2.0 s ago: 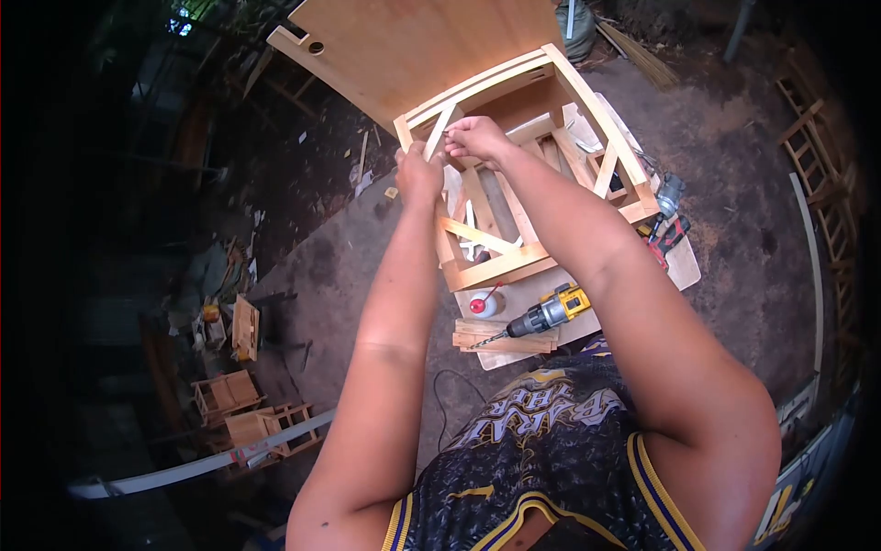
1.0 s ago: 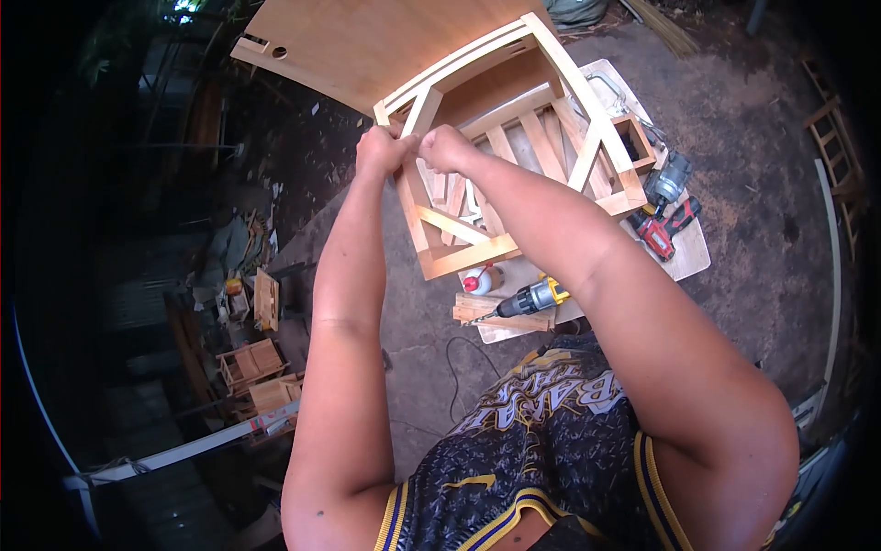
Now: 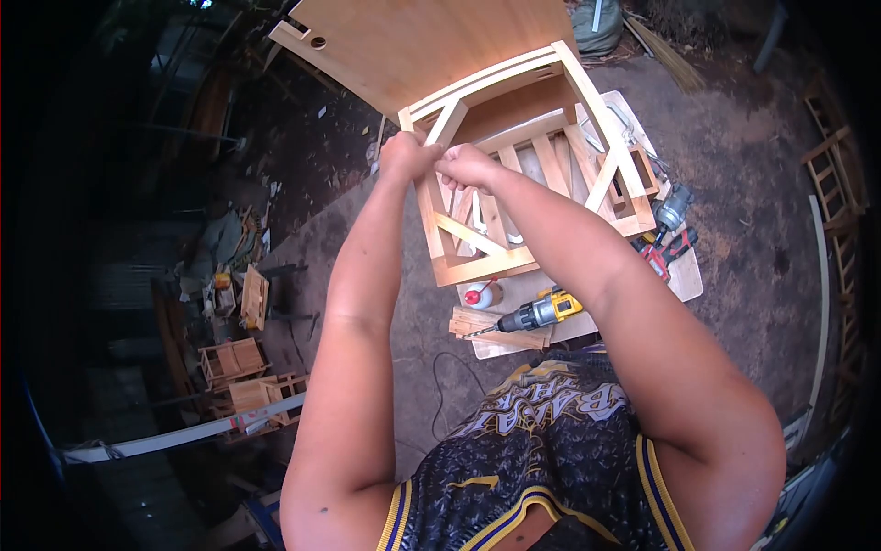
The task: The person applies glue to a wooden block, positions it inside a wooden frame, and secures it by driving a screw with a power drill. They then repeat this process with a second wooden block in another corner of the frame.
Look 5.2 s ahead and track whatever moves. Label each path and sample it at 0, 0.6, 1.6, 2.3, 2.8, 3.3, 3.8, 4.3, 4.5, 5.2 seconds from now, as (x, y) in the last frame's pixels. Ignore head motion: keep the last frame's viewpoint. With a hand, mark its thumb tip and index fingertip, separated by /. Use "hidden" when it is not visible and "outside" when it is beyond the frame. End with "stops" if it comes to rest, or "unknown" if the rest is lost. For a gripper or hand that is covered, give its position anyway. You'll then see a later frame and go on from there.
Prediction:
grey cordless impact driver: (673, 208) (673, 208) (673, 208) (673, 208) (673, 208) (673, 208) (673, 208) (676, 213) (704, 232) (554, 227)
right hand: (438, 163)/(442, 173) (440, 163)/(437, 173) (441, 158)/(440, 172) (442, 165)/(446, 165) (438, 161)/(439, 172) (452, 157)/(473, 149) (691, 227)/(691, 206) (671, 225)/(669, 208) (699, 244)/(696, 224) (572, 258)/(570, 236)

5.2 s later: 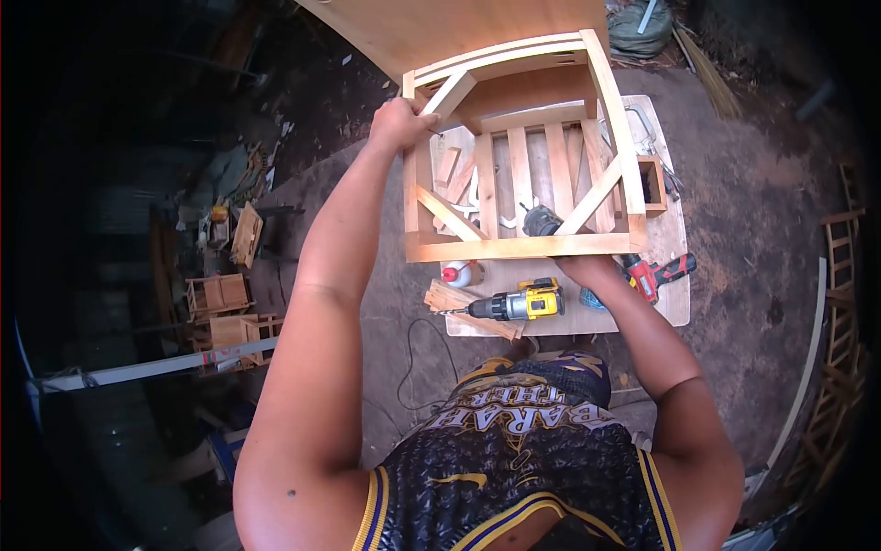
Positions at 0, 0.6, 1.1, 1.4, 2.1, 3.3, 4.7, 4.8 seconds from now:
grey cordless impact driver: (542, 223) (522, 191) (521, 186) (520, 186) (520, 182) (515, 184) (501, 186) (499, 183)
right hand: (555, 259)/(559, 236) (512, 212)/(517, 190) (509, 211)/(515, 196) (507, 209)/(514, 195) (508, 206)/(513, 193) (503, 209)/(507, 194) (498, 202)/(495, 183) (498, 198)/(492, 177)

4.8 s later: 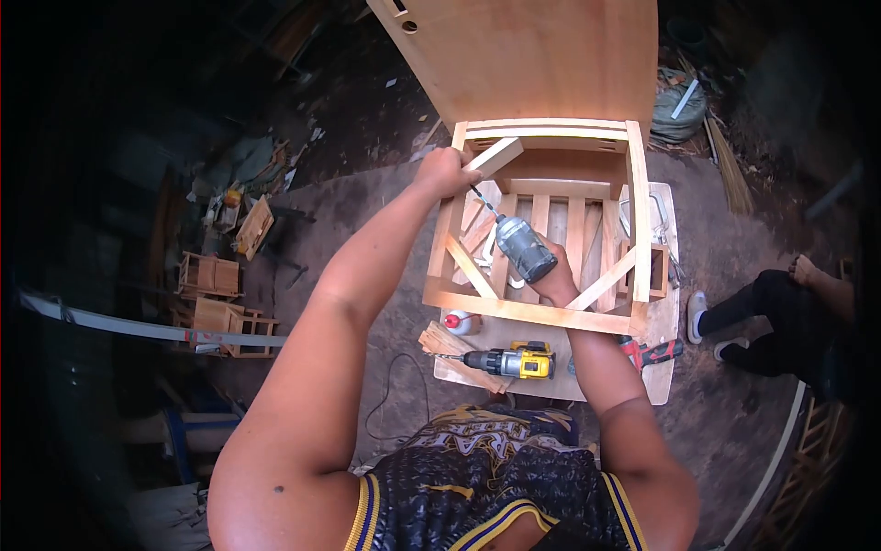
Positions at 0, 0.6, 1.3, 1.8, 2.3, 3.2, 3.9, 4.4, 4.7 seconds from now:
left hand: (479, 178)/(467, 171) (481, 176)/(469, 168) (496, 169)/(477, 143) (450, 163)/(464, 171) (465, 162)/(469, 162) (494, 172)/(481, 161) stops

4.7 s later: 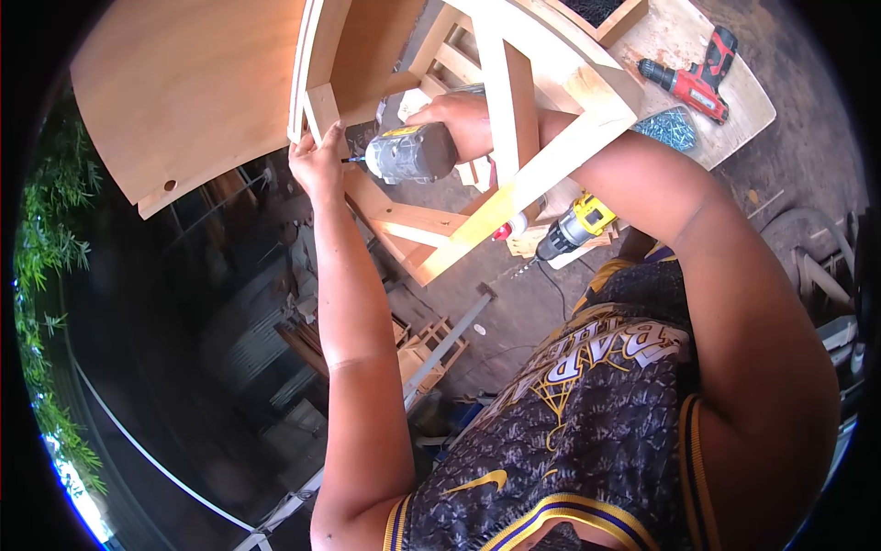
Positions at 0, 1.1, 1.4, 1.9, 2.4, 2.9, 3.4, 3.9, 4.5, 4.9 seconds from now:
grey cordless impact driver: (410, 154) (513, 95) (513, 96) (546, 124) (713, 324) (667, 405) (709, 413) (777, 407) hidden hidden
wooden corner brace block: (322, 113) (320, 133) stops
left hand: (338, 125)/(328, 128) (336, 165)/(288, 149) (315, 186)/(303, 150) (338, 162)/(292, 148) (323, 279)/(292, 252) (686, 298)/(712, 273) outside outside outside outside
right hand: (438, 162)/(418, 142) (539, 132)/(536, 101) (538, 137)/(542, 112) (570, 170)/(576, 144) (694, 340)/(707, 324) (655, 406)/(663, 403) (694, 410)/(703, 409) (766, 399)/(779, 387) unknown

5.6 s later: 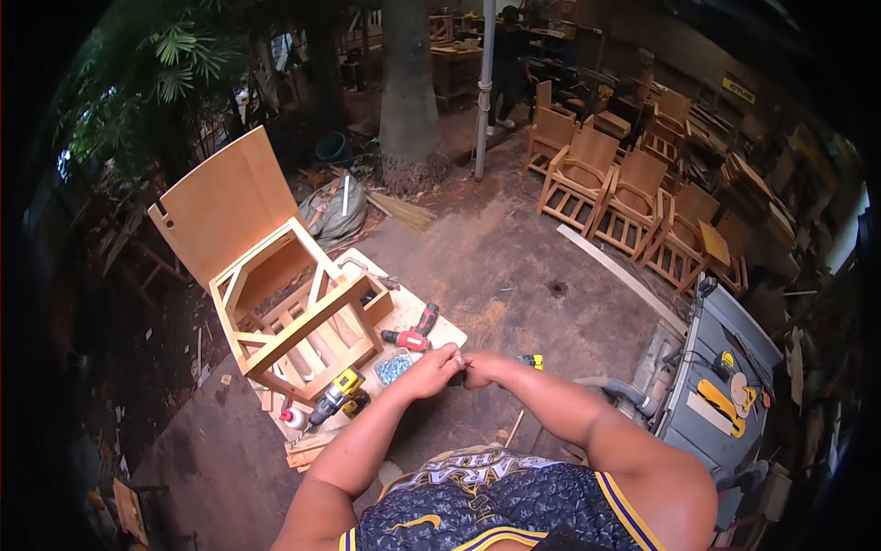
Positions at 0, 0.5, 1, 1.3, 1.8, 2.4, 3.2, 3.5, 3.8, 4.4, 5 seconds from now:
grey cordless impact driver: (458, 375) (394, 396) (355, 396) (345, 413) (288, 428) (190, 443) (175, 433) (180, 426) (197, 431) (359, 390) (324, 334)
black screw: (461, 361) (278, 415) (274, 416) (273, 423) (237, 433) (184, 408) (158, 400) (150, 388) (166, 379) (328, 358) (291, 318)
left hand: (459, 361)/(457, 367) (275, 402)/(270, 409) (273, 413)/(274, 412) (276, 435)/(275, 419) (233, 436)/(239, 428) (177, 396)/(182, 399) (154, 390)/(157, 396) (143, 379)/(149, 383) (161, 373)/(169, 376) (322, 353)/(332, 354) (291, 319)/(296, 314)
right hand: (470, 384)/(467, 376) (392, 420)/(392, 401) (352, 425)/(351, 406) (345, 439)/(342, 420) (285, 452)/(285, 435) (186, 458)/(188, 444) (175, 451)/(172, 434) (179, 440)/(173, 422) (194, 444)/(191, 426) (356, 396)/(352, 382) (326, 346)/(325, 336)

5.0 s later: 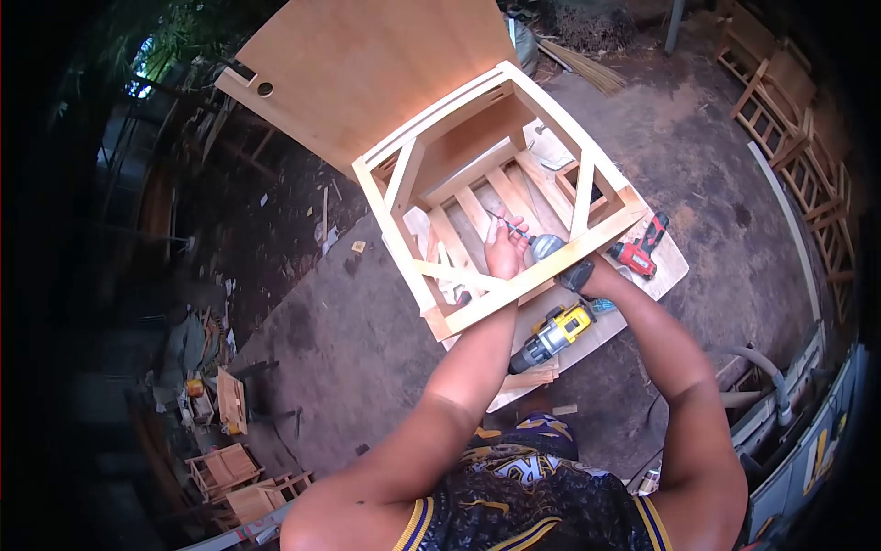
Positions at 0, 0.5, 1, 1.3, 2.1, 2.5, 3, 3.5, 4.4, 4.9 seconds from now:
grey cordless impact driver: (553, 253) (512, 243) (504, 235) (499, 235) (487, 237) (493, 235) (489, 233) stops
wooden corner brace block: (403, 175) (403, 175) (403, 175) (403, 175) (419, 157) (420, 155) (419, 156) (419, 158) (419, 160) (411, 162)
black screw: (496, 216) (440, 179) (432, 155) (434, 153) (439, 163) (445, 159) (442, 157) (445, 157) (432, 158) (427, 157)
left hand: (499, 220)/(501, 209) (450, 193)/(439, 177) (474, 368)/(475, 363) (412, 269)/(400, 255) (412, 171)/(407, 154) (415, 168)/(406, 151) (417, 165)/(407, 152) (425, 176)/(411, 154) (418, 171)/(405, 147) (409, 161)/(401, 139)
right hand: (557, 275)/(553, 255) (501, 247)/(495, 226) (494, 247)/(492, 222) (488, 250)/(489, 221) (481, 251)/(484, 223) (484, 249)/(490, 226) (487, 245)/(489, 222) (486, 242)/(488, 215) (476, 244)/(476, 219) (470, 245)/(473, 231)

